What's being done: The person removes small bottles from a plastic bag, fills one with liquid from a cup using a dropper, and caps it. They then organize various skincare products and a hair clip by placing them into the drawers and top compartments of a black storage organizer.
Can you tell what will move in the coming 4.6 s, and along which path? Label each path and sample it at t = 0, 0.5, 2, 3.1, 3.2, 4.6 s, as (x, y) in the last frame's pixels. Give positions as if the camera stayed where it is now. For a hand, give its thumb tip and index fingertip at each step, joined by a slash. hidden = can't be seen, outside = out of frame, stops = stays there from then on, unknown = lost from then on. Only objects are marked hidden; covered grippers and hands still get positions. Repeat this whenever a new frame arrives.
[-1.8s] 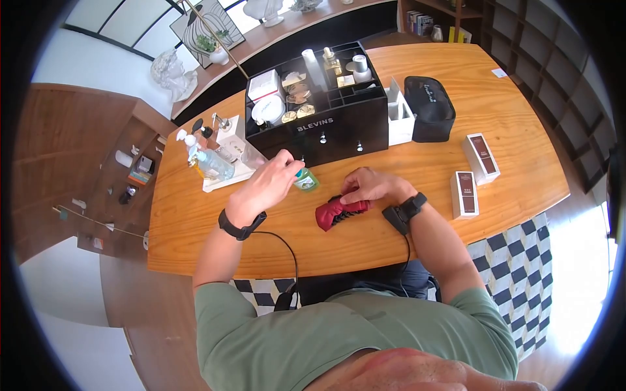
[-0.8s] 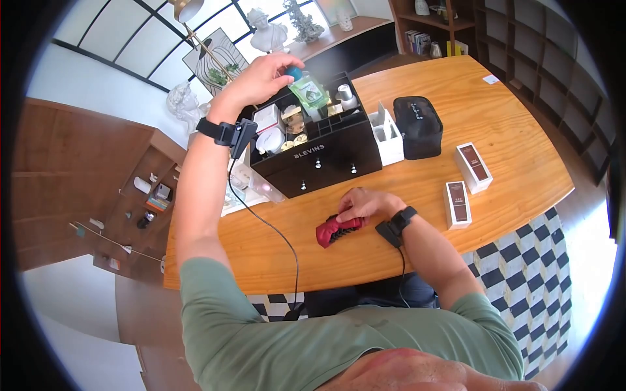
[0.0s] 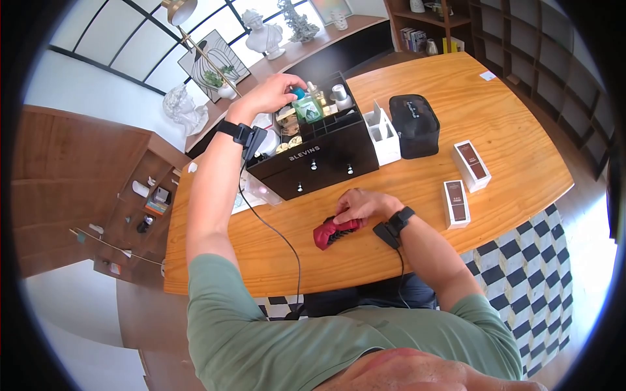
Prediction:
left hand: (294, 97)/(302, 87) (286, 97)/(295, 83) (299, 98)/(288, 89) (284, 164)/(280, 166) (278, 177)/(275, 178) (290, 220)/(297, 213)
right hand: (338, 219)/(344, 220) (337, 219)/(342, 218) (335, 220)/(341, 218) (333, 223)/(340, 217) (333, 223)/(339, 217) (351, 184)/(361, 188)

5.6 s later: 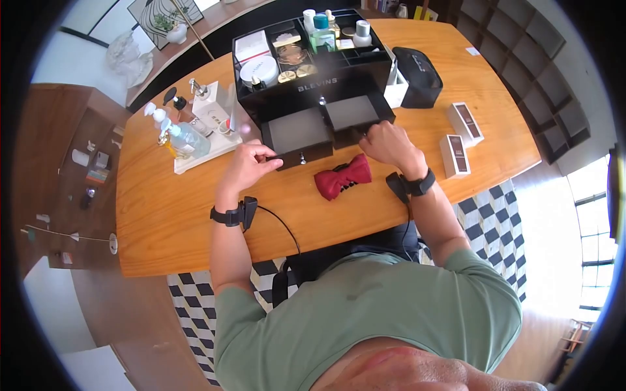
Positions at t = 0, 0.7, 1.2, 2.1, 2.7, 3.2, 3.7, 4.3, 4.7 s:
white and brown skincare box: (455, 156) (455, 156) (455, 156) (436, 130) (295, 132) (289, 135) (294, 145) (288, 147) (282, 146)
black drawer with grey lining: (298, 140) (300, 144) (302, 146) (301, 146) (299, 156) (297, 158) stops
black drawer with grey lining: (356, 118) (363, 120) (376, 129) (339, 118) stops
left hand: (280, 164)/(272, 157) (280, 172)/(274, 167) (281, 180)/(277, 174) stops
right hand: (365, 138)/(377, 143) (367, 145)/(374, 151) (374, 165)/(383, 167) (435, 152)/(448, 123) (311, 139)/(303, 114) (305, 142)/(299, 118) (313, 139)/(292, 130) (302, 146)/(296, 127) (291, 161)/(302, 145)

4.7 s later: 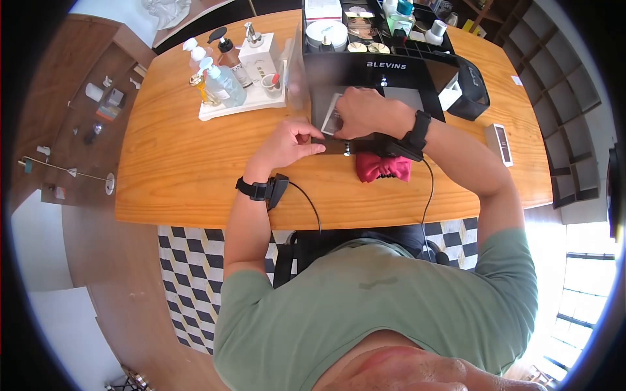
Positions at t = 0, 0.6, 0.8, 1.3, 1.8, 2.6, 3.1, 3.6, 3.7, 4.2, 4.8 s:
white and brown skincare box: (333, 115) (324, 101) stops
white and brown skincare box: (500, 145) (500, 145) (500, 145) (500, 145) (500, 145) (500, 147) (447, 140) (313, 152) (303, 146) (304, 125) (354, 112)
black drawer with grey lining: (342, 135) (345, 132) (346, 131) (349, 128) (352, 120) (361, 122) (344, 132) stops
left hand: (323, 150)/(319, 141) (323, 150)/(319, 142) (322, 150)/(319, 141) (321, 148)/(318, 139) (321, 148)/(318, 140) (320, 152)/(317, 142) (318, 152)/(319, 133) (274, 130)/(308, 130) (267, 135)/(303, 127) (294, 150)/(308, 107) (312, 146)/(315, 122)
right hand: (339, 134)/(352, 120) (330, 116)/(335, 99) (331, 115)/(336, 101) (336, 116)/(342, 108) (512, 128)/(522, 129) (496, 165)/(511, 155) (462, 156)/(472, 127) (357, 141)/(331, 124) (341, 124)/(309, 109) (308, 174)/(316, 112) (376, 121)/(367, 93)

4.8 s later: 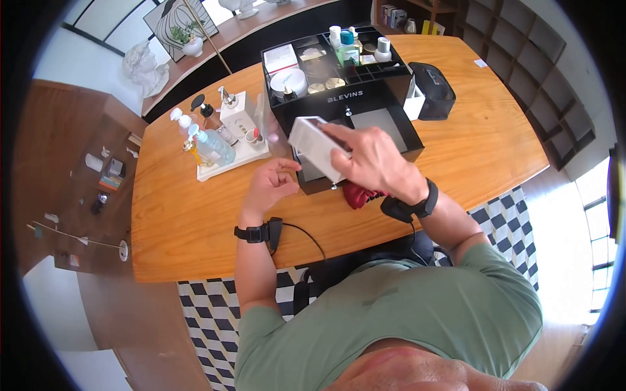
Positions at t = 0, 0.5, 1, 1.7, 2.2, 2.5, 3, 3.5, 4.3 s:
white and brown skincare box: (321, 148) (328, 143) (323, 139) (325, 139) (322, 137) (322, 138) (332, 135) hidden hidden
left hand: (297, 185)/(295, 165) (303, 183)/(304, 179) stops
right hand: (339, 151)/(328, 129) (331, 146)/(339, 140) (315, 162)/(336, 143) (337, 151)/(340, 139) (335, 150)/(318, 146) (334, 150)/(312, 144) (340, 151)/(336, 143) (322, 154)/(299, 147) (321, 158)/(302, 148)

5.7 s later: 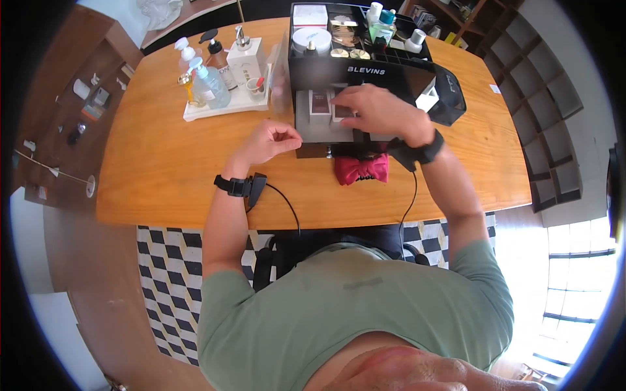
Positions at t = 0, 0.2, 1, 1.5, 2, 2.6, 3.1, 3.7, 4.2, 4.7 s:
red bow hair clip: (361, 169) (361, 169) (360, 174) (378, 175) (405, 119) (394, 119) (389, 117) (378, 112) stops
right hand: (347, 119)/(335, 101) (375, 147)/(373, 133) (371, 187)/(373, 164) (385, 189)/(392, 164) (411, 138)/(420, 110) (404, 135)/(407, 117) (401, 131)/(405, 119) (393, 119)/(395, 115) (389, 109)/(389, 107) (386, 124)/(390, 105)

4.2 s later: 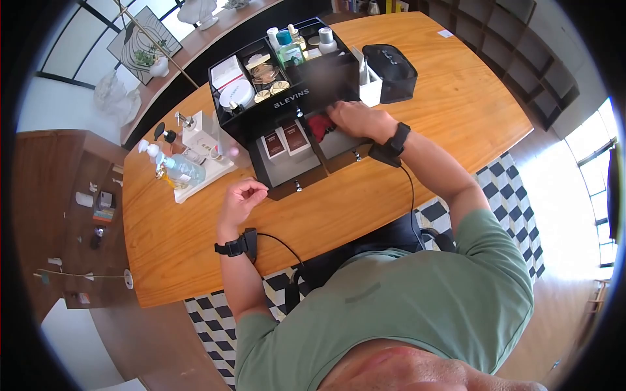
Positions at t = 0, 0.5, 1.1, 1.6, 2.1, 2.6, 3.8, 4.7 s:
red bow hair clip: (322, 125) (323, 124) (321, 123) (318, 119) (324, 113) (324, 112) (324, 112) hidden
black drawer with grey lining: (289, 162) (289, 162) (289, 162) (289, 162) (289, 162) (289, 162) (284, 158) (279, 145)
black drawer with grey lining: (342, 140) (342, 140) (342, 140) (342, 140) (342, 140) (342, 140) (339, 129) (333, 118)
left hand: (265, 191)/(265, 191) (266, 192)/(265, 192) (265, 191)/(265, 191) (265, 192)/(265, 192) (266, 192)/(265, 191) (265, 192)/(265, 192) (263, 182)/(253, 186) (252, 149)/(259, 159)
right hand: (336, 118)/(336, 115) (339, 133)/(335, 113) (337, 135)/(325, 124) (331, 134)/(314, 120) (334, 137)/(321, 131) (295, 180)/(308, 168) (373, 129)/(383, 126) (362, 113)/(366, 106)

